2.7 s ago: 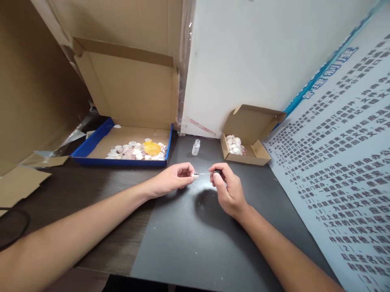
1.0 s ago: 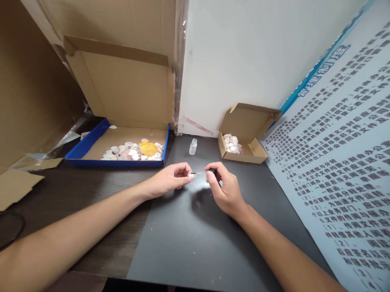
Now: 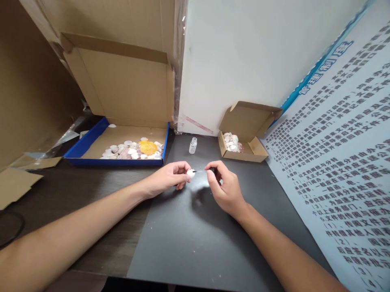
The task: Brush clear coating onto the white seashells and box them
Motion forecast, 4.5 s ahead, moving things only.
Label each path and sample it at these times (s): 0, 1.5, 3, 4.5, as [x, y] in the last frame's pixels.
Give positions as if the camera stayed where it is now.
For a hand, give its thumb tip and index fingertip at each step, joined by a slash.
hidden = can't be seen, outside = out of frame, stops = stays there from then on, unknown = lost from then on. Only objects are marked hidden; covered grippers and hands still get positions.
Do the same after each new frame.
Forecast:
left hand: [195, 178]/[190, 177] [196, 174]/[189, 177] [191, 169]/[193, 173] [192, 169]/[189, 174]

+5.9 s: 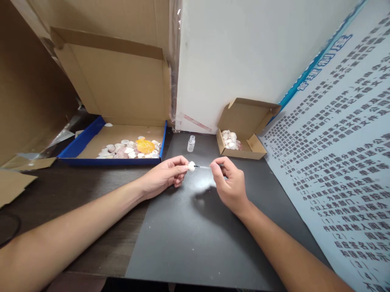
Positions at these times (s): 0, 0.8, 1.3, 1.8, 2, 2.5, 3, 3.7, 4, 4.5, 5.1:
left hand: [190, 167]/[187, 170] [190, 167]/[187, 170] [190, 166]/[186, 169] [191, 168]/[188, 171] [191, 168]/[188, 170] [192, 169]/[189, 172] [191, 169]/[186, 174] [190, 170]/[186, 174] [190, 172]/[186, 174] [191, 173]/[187, 171] [194, 174]/[195, 171]

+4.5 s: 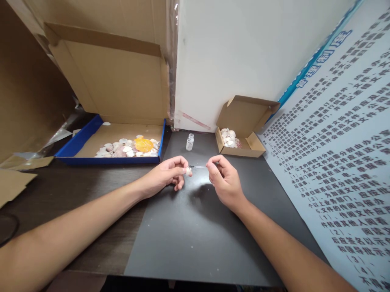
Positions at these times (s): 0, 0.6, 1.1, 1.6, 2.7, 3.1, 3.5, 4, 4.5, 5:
left hand: [190, 172]/[186, 170] [193, 172]/[194, 169] [193, 171]/[190, 171] [191, 169]/[187, 171] stops

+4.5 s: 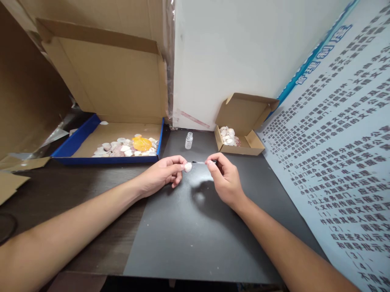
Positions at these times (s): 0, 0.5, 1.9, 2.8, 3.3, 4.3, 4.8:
small brush with black cap: [203, 162] [199, 165] [197, 169] [196, 170] [202, 165] [201, 164] [197, 170]
left hand: [188, 166]/[185, 168] [189, 167]/[185, 169] [190, 167]/[184, 169] [188, 165]/[184, 169] [187, 166]/[181, 169] [187, 170]/[181, 171] [187, 173]/[182, 173]
right hand: [207, 163]/[206, 167] [206, 164]/[204, 169] [199, 171]/[198, 175] [201, 170]/[201, 175] [204, 167]/[204, 172] [203, 168]/[203, 171] [202, 170]/[201, 174]

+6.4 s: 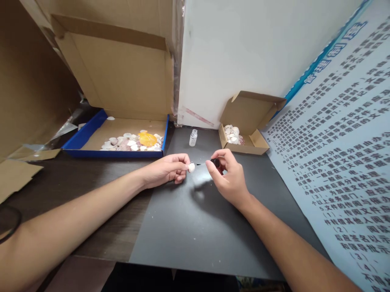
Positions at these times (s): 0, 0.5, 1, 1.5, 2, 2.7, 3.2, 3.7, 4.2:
left hand: [190, 170]/[187, 169] [191, 170]/[188, 169] [192, 170]/[188, 169] [192, 171]/[187, 169] [193, 171]/[187, 169] [192, 169]/[186, 169] [192, 166]/[193, 164] [192, 164]/[193, 165] [191, 165]/[196, 165]

